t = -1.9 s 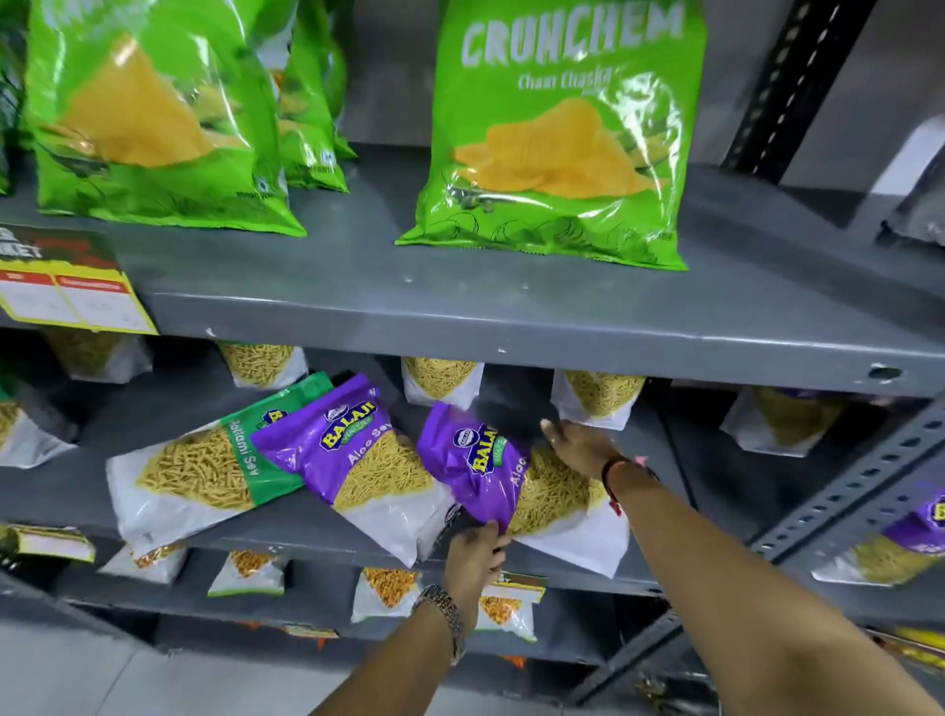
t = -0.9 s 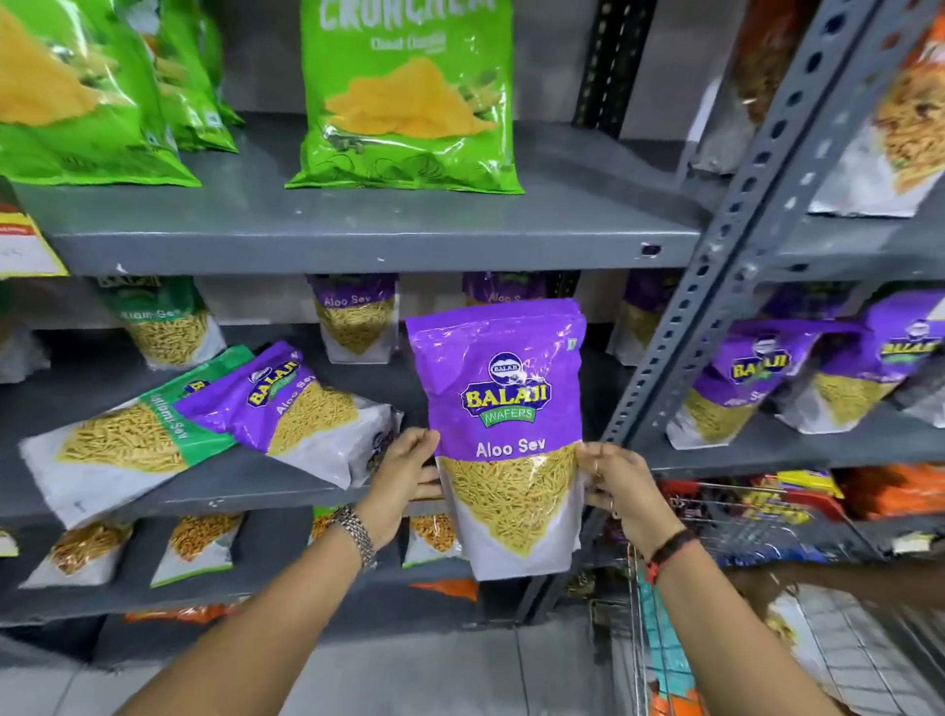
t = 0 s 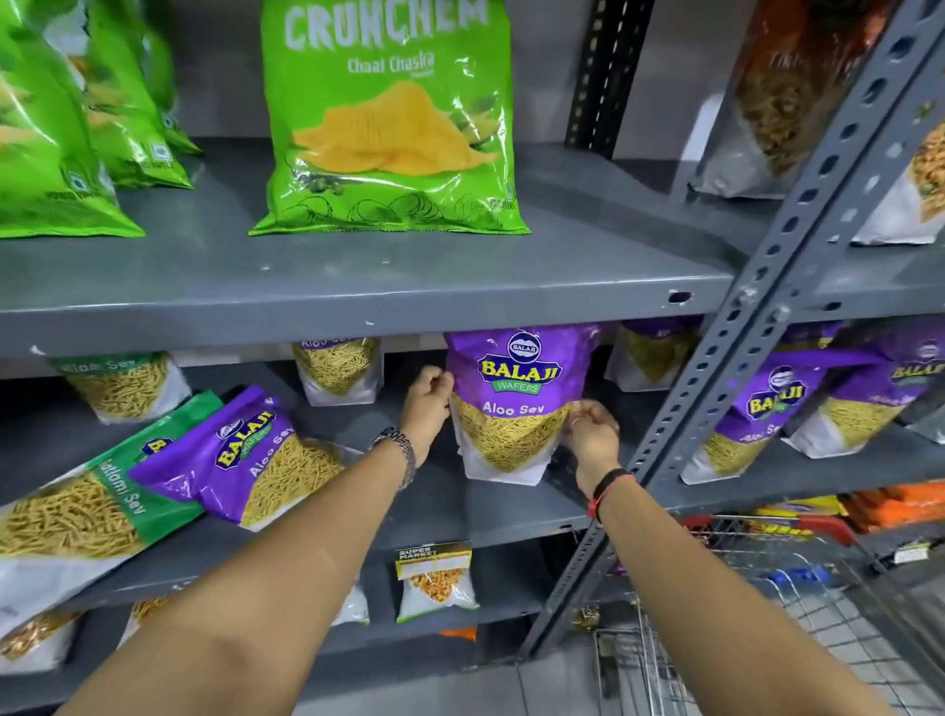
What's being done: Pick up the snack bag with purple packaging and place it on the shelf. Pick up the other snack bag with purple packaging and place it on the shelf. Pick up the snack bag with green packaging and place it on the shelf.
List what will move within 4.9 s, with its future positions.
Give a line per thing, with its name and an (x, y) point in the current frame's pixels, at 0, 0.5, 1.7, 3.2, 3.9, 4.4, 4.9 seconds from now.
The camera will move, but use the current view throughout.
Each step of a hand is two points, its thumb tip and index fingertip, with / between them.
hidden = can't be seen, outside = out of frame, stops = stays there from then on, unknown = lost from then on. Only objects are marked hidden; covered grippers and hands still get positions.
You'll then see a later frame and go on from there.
purple Aloo Sev snack bag: (251, 465) (251, 465) (243, 494) (327, 423) stops
green Ratlami Sev snack bag: (89, 509) (89, 509) (89, 509) (89, 509) (105, 508) (106, 520) (10, 578)
left hand: (451, 376)/(454, 383) (326, 431)/(329, 417) (202, 532)/(210, 535) (267, 407)/(264, 424) (48, 462)/(52, 486) (55, 496)/(63, 510) outside
right hand: (573, 425)/(565, 414) (504, 481)/(494, 473) (342, 476)/(339, 487) (410, 440)/(399, 436) (186, 526)/(190, 528) (168, 572)/(151, 554) (126, 569)/(114, 570)

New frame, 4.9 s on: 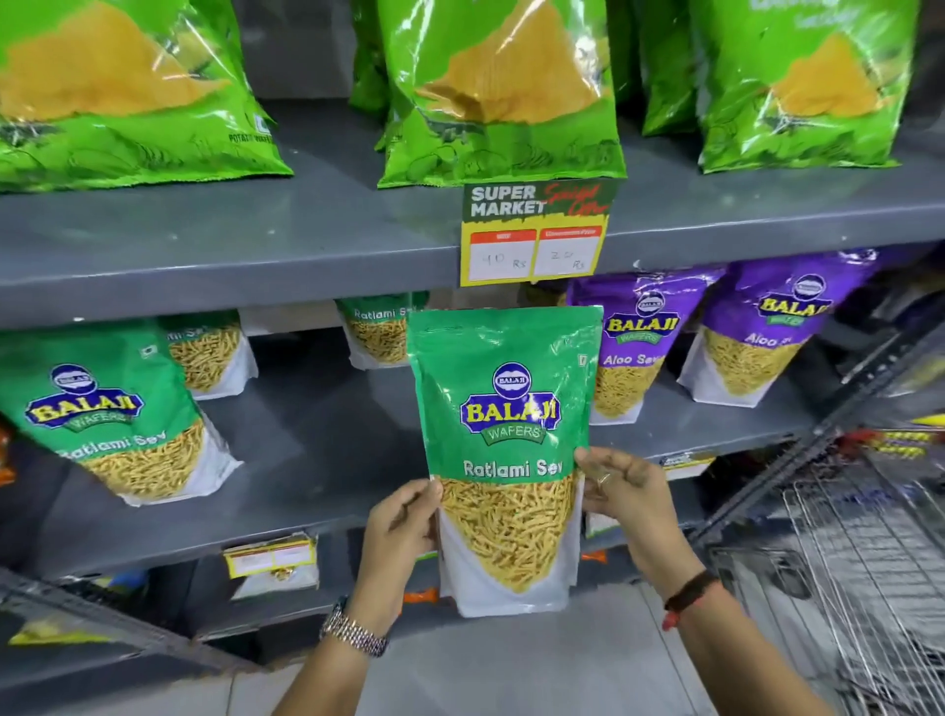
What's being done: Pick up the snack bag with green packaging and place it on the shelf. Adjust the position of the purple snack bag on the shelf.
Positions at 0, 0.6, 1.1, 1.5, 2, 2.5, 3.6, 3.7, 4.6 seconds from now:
green Ratlami Sev snack bag: (506, 461) (443, 412) (425, 375) (403, 376) (389, 382) stops
left hand: (439, 490)/(453, 494) (383, 442)/(391, 441) (384, 414)/(386, 405) (378, 421)/(373, 405) (403, 468)/(400, 459) (599, 419)/(565, 381) (632, 430)/(637, 412) (672, 418)/(665, 402) (722, 392)/(691, 363)
right hand: (577, 454)/(573, 454) (505, 403)/(500, 405) (483, 381)/(476, 381) (449, 399)/(432, 412) (578, 446)/(579, 429) (660, 377)/(638, 385) (750, 400)/(743, 398) (783, 390)/(773, 391) (786, 353)/(754, 365)

